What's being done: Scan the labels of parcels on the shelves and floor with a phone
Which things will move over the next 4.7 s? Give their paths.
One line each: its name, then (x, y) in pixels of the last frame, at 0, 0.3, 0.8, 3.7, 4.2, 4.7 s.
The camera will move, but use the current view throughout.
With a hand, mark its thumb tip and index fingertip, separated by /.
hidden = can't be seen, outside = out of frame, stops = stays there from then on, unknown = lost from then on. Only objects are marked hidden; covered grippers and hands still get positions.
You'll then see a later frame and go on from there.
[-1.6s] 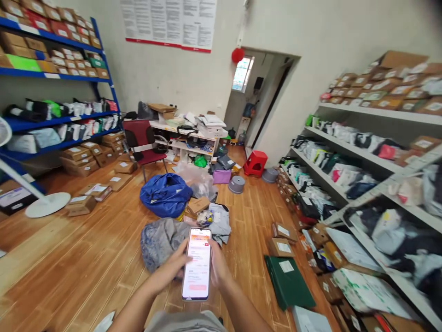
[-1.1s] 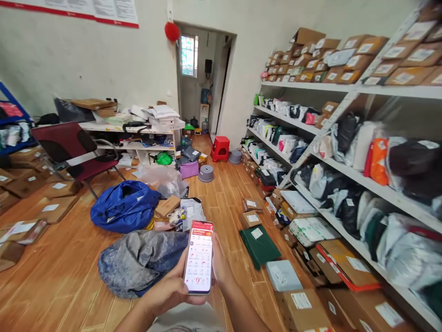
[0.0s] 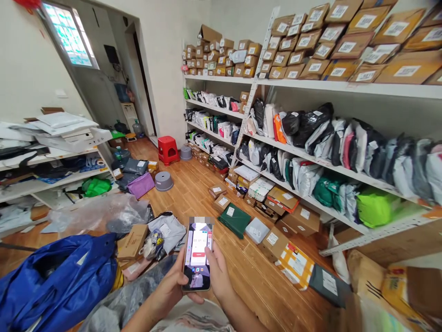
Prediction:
left hand: (186, 279)/(186, 242) (183, 287)/(183, 241) (184, 292)/(184, 240) unknown

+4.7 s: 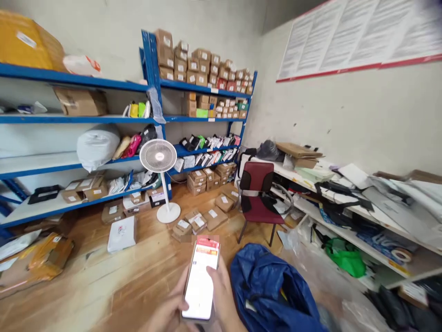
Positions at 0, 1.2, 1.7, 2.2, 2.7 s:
smartphone: (202, 279) (206, 175) (204, 172) stops
left hand: (189, 296)/(200, 255) (199, 177)/(204, 177) (201, 174)/(201, 175) stops
right hand: (204, 267)/(204, 256) (206, 172)/(209, 168) (206, 171)/(205, 167) (206, 172)/(206, 168) (205, 166)/(205, 167)

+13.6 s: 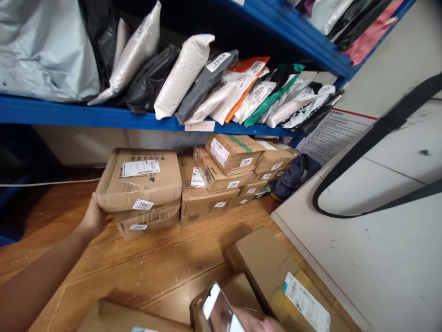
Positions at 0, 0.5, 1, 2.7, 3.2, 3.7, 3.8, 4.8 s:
smartphone: (222, 312) outside (280, 303) outside outside outside outside outside
large cardboard box labeled 7002: (141, 180) (202, 209) stops
left hand: (102, 190)/(114, 190) (100, 223)/(104, 223) outside unknown
right hand: (231, 299)/(221, 298) (259, 300)/(234, 321) (293, 286)/(269, 283) outside/(335, 313) outside/(336, 315) outside/(324, 316) outside/(321, 314) outside/(292, 312)

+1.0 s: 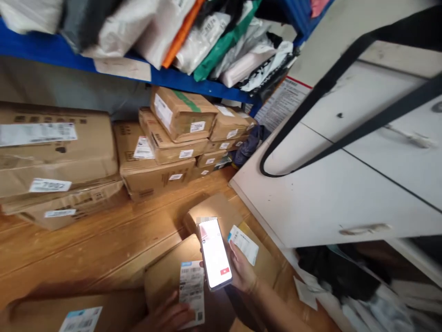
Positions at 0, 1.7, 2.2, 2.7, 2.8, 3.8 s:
smartphone: (215, 254) (265, 269) (264, 268) (252, 265) (250, 265) (228, 273)
right hand: (227, 238)/(209, 239) (286, 255)/(257, 248) (283, 256)/(257, 249) (255, 262)/(249, 252) (252, 264)/(247, 251) (236, 305)/(225, 257)

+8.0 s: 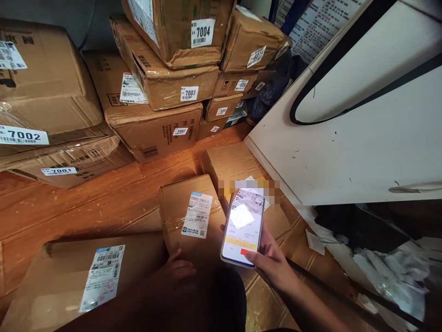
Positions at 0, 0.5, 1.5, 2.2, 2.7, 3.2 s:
smartphone: (243, 226) (236, 228) (234, 227) stops
left hand: (194, 287)/(197, 280) (197, 284)/(203, 275) (200, 284)/(205, 272) stops
right hand: (245, 252)/(245, 209) (240, 253)/(237, 214) (239, 252)/(234, 215) (236, 250)/(232, 216) stops

